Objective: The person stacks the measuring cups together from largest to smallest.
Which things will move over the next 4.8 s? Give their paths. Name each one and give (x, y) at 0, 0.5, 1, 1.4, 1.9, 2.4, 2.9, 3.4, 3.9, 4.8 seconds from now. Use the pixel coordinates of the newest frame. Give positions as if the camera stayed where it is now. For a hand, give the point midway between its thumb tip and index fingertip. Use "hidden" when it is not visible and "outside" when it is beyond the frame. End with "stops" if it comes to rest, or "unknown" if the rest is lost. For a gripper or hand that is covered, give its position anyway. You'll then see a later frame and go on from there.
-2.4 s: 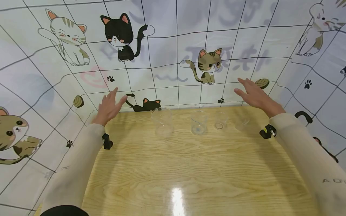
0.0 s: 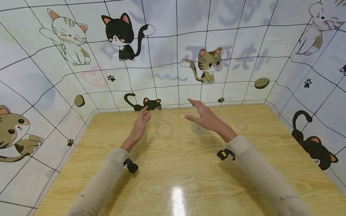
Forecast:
largest clear measuring cup: (163, 121) (163, 121) (163, 121) (163, 121) (163, 121) (163, 121) (164, 121) (165, 124) (167, 127) (171, 131)
left hand: (151, 110) (153, 110) (160, 115) (162, 116) (163, 115) (164, 115) (166, 116) (167, 119) (169, 122) (174, 127)
right hand: (189, 107) (179, 110) (173, 116) (171, 116) (168, 115) (168, 116) (168, 118) (169, 120) (171, 123) (174, 128)

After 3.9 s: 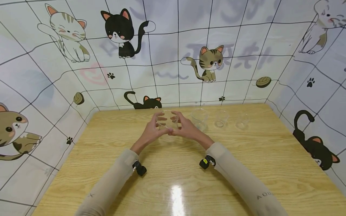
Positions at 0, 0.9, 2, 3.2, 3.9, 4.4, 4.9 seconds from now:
largest clear measuring cup: (168, 125) (171, 130) (177, 135) (181, 139) stops
left hand: (170, 121) (174, 126) (180, 131) (185, 135) stops
right hand: (172, 121) (175, 126) (180, 132) (184, 138) (184, 139) (187, 140) (198, 134)

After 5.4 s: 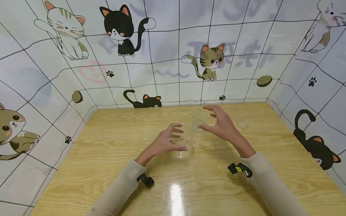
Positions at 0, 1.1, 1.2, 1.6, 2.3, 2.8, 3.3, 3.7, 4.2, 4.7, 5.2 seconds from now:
second-largest clear measuring cup: (200, 119) (200, 119) (200, 119) (200, 119) (200, 120) (201, 122) (202, 124) (203, 126) (205, 128) (206, 131) (207, 133)
right hand: (203, 117) (198, 113) (197, 113) (195, 113) (195, 117) (196, 118) (197, 120) (198, 121) (200, 124) (201, 126) (202, 130)

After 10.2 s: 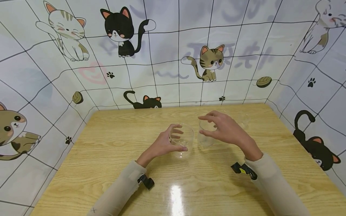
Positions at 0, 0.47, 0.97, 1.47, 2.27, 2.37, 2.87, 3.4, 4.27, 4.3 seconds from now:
right hand: (202, 125) (202, 123) (202, 122) (201, 122) (202, 120) stops

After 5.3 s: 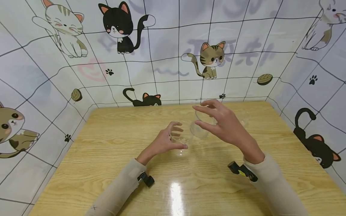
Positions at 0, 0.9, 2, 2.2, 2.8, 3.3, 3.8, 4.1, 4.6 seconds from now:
second-largest clear measuring cup: (202, 124) (196, 123) (194, 122) (193, 122) (191, 122) (188, 124) (186, 125) (186, 126) (185, 128)
right hand: (198, 115) (192, 115) (188, 114) (187, 115) (184, 116) (181, 117) (180, 118) (179, 120) (178, 121)

